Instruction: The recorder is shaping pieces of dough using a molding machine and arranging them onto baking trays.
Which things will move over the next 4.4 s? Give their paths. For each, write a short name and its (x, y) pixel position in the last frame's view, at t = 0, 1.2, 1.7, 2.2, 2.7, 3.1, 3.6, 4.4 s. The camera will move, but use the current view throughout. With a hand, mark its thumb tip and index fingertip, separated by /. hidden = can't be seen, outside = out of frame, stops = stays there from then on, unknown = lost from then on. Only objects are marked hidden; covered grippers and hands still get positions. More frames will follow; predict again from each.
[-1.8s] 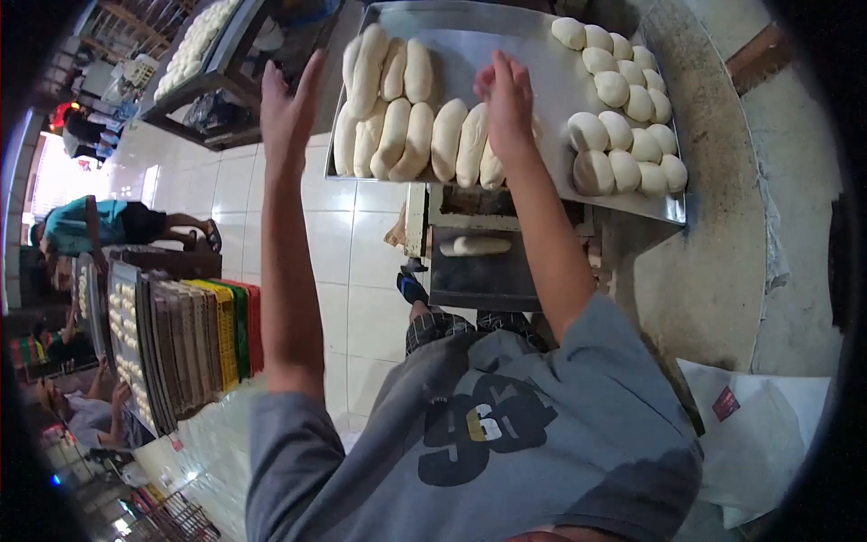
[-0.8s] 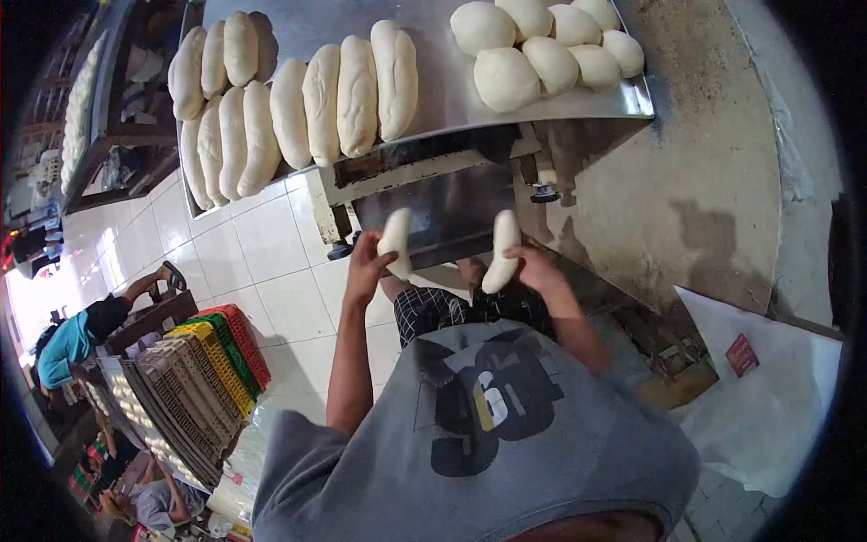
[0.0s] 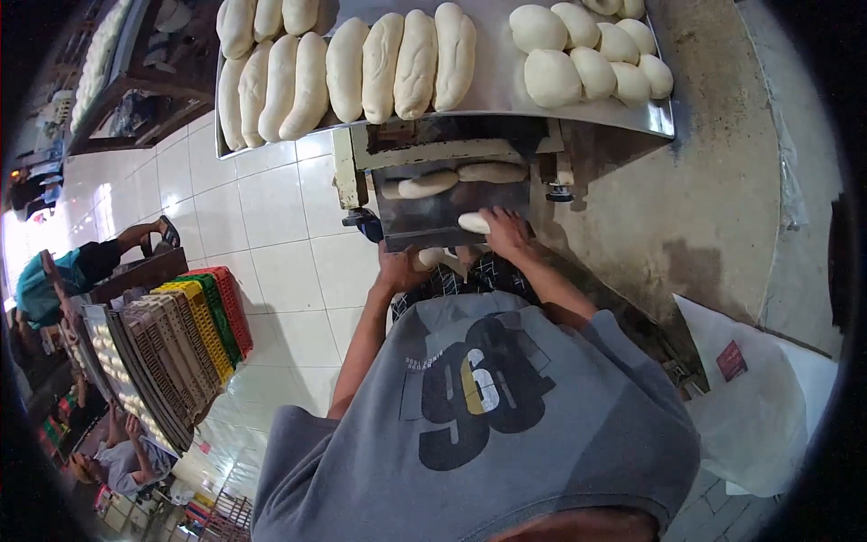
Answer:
bunch of long dough rolls: (454, 240) (393, 70) outside stops
bunch of long dough rolls: hidden (454, 188) (454, 188) (453, 183) (456, 190) (416, 247) (358, 291) (292, 16)
left hand: (425, 274)/(418, 249) (235, 86)/(285, 27) (427, 212)/(427, 214) (449, 223)/(438, 210) (424, 205)/(427, 190) (412, 268)/(403, 255) (363, 307)/(350, 300) (132, 44)/outside
right hand: (490, 232)/(486, 213) (547, 15)/(490, 15) (474, 251)/(475, 249) (494, 190)/(502, 192) (495, 190)/(500, 182) (507, 190)/(500, 175) (484, 207)/(484, 186) outside

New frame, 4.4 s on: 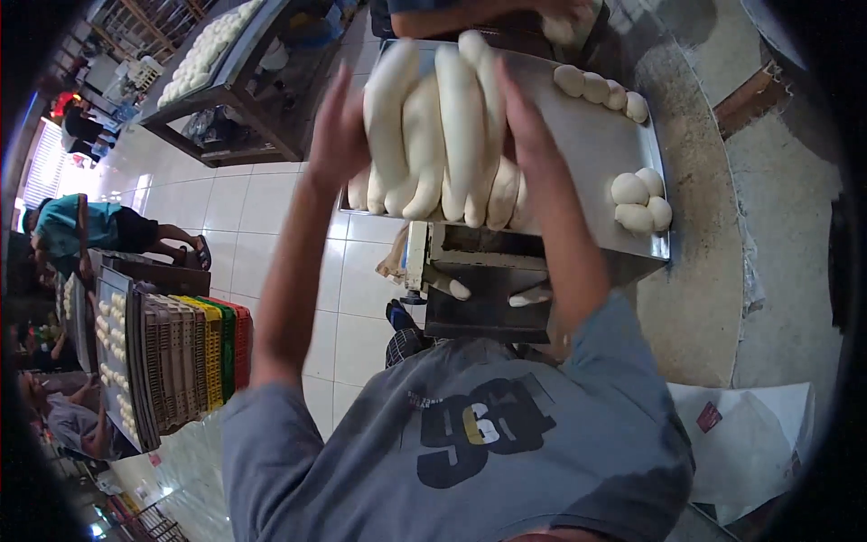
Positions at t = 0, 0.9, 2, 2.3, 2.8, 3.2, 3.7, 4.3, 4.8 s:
bunch of long dough rolls: (431, 125) (429, 64) stops
bunch of long dough rolls: (488, 291) (495, 290) (518, 296) (590, 198) (580, 201) stops
bunch of long dough rolls: hidden hidden hidden (510, 288) (510, 288) (505, 294) (500, 291) (512, 330) (576, 143)
left hand: (336, 82)/(399, 89) (449, 287)/(457, 271) (495, 306)/(479, 270) (581, 202)/(564, 183) (488, 329)/(480, 324) (479, 306)/(478, 290) (468, 297)/(473, 286) (489, 337)/(480, 314) (508, 122)/(508, 125)
right hand: (501, 65)/(463, 77) (522, 318)/(527, 313) (554, 320)/(557, 286) (618, 206)/(625, 201) (529, 311)/(537, 299) (533, 312)/(537, 297) (522, 306)/(524, 291) (536, 339)/(533, 314) (641, 189)/(631, 187)

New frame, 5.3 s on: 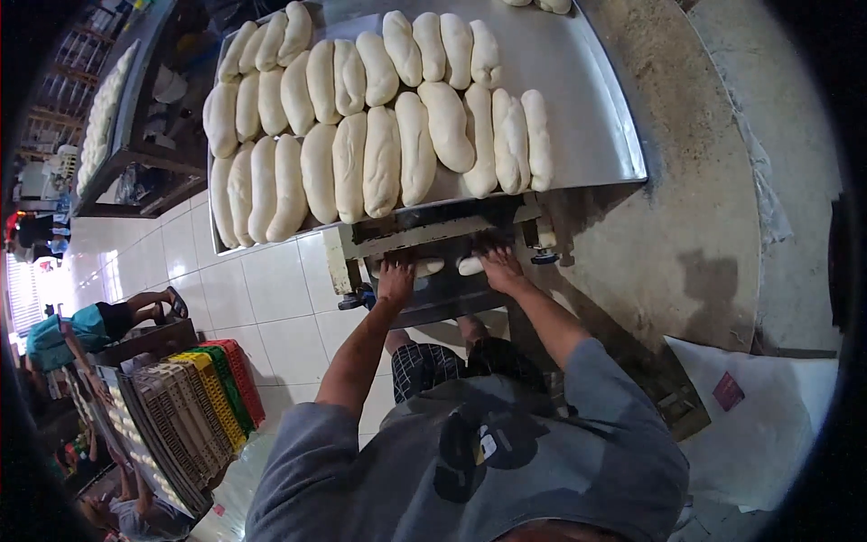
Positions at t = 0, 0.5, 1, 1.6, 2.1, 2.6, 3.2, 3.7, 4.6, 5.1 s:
bunch of long dough rolls: (450, 267) (458, 314) (452, 274) (452, 285) (365, 29) (341, 19) hidden hidden hidden hidden
bunch of long dough rolls: hidden hidden hidden hidden hidden (452, 258) (458, 256) (473, 334) (457, 279) (393, 346)
left hand: (412, 279)/(409, 254) (404, 338)/(413, 318) (423, 297)/(413, 281) (427, 308)/(419, 291) (184, 56)/(193, 59) (409, 333)/(408, 337) (432, 271)/(426, 248) (447, 345)/(457, 335) (424, 279)/(425, 259) (403, 353)/(387, 337)
right hand: (489, 268)/(478, 254) (519, 300)/(507, 279) (485, 286)/(482, 263) (482, 293)/(484, 272) outside/(467, 8) (492, 333)/(496, 330) (491, 255)/(486, 240) (493, 330)/(482, 323) (494, 302)/(495, 285) (492, 271)/(489, 252)

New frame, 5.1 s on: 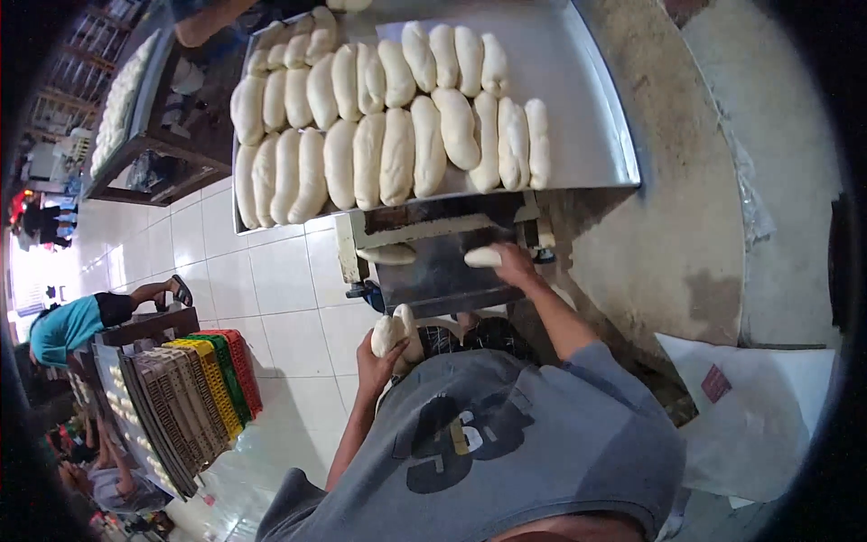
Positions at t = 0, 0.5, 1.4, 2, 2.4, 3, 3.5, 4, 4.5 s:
bunch of long dough rolls: (396, 333) (368, 140) hidden hidden hidden hidden hidden hidden hidden
bunch of long dough rolls: hidden (429, 282) (453, 263) (444, 306) (444, 265) (462, 296) (456, 9) (442, 4) hidden
left hand: (404, 341)/(389, 326) (253, 98)/(326, 79) (417, 286)/(413, 279) (369, 294)/(386, 293) (418, 283)/(417, 261) (421, 298)/(410, 276) outside (406, 350)/(391, 333) (397, 315)/(395, 315)
right hand: (492, 269)/(490, 251) (437, 75)/(417, 85) (480, 278)/(486, 262) (503, 300)/(491, 283) (479, 269)/(480, 250) (502, 300)/(499, 278) (601, 38)/(579, 43) (476, 279)/(477, 278) (457, 288)/(463, 292)

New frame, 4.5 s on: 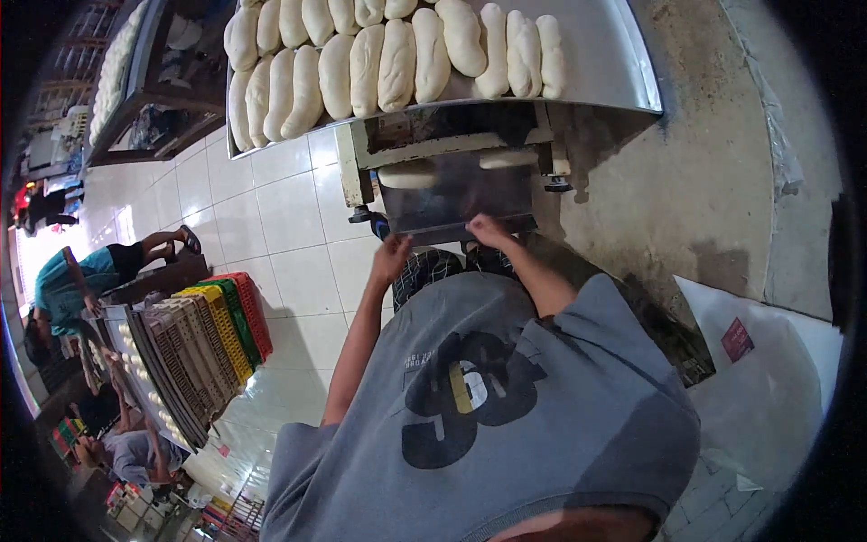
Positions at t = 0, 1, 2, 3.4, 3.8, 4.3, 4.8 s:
bunch of short dough rolls: (454, 168) (402, 285) (373, 278) (394, 269) (374, 284) (387, 271) (440, 217)
left hand: (404, 242)/(402, 243) (373, 267)/(394, 269) (331, 275)/(359, 258) (348, 258)/(373, 250) (339, 283)/(364, 274) (337, 288)/(361, 278) (355, 203)/(383, 193)
right hand: (468, 217)/(475, 221) (414, 227)/(415, 208) (438, 202)/(422, 180) (421, 240)/(411, 240) (501, 204)/(509, 184) (488, 203)/(502, 177) (503, 214)/(491, 194)

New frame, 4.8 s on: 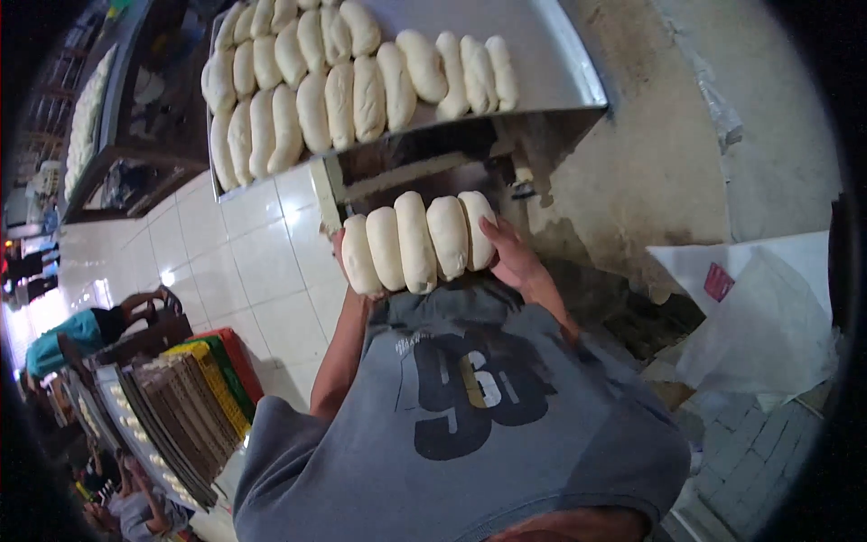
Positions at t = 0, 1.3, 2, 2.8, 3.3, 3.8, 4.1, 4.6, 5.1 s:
bunch of short dough rolls: (419, 243) hidden hidden hidden hidden hidden hidden outside outside
bunch of short dough rolls: hidden (391, 251) (367, 312) (399, 287) (365, 307) (362, 321) (344, 342) (419, 229) outside
left hand: (341, 235)/(367, 223) (365, 283)/(371, 286) (338, 297)/(358, 286) (359, 273)/(388, 263) (323, 307)/(351, 286) (323, 320)/(343, 299) (312, 336)/(330, 314) (311, 219)/(356, 187) (297, 90)/(298, 83)
right hand: (480, 224)/(465, 210) (390, 268)/(394, 242) (381, 266)/(380, 242) (418, 260)/(423, 242) (461, 233)/(464, 202) (397, 263)/(391, 262) (406, 247)/(391, 228) (484, 206)/(476, 169) (569, 69)/(564, 74)

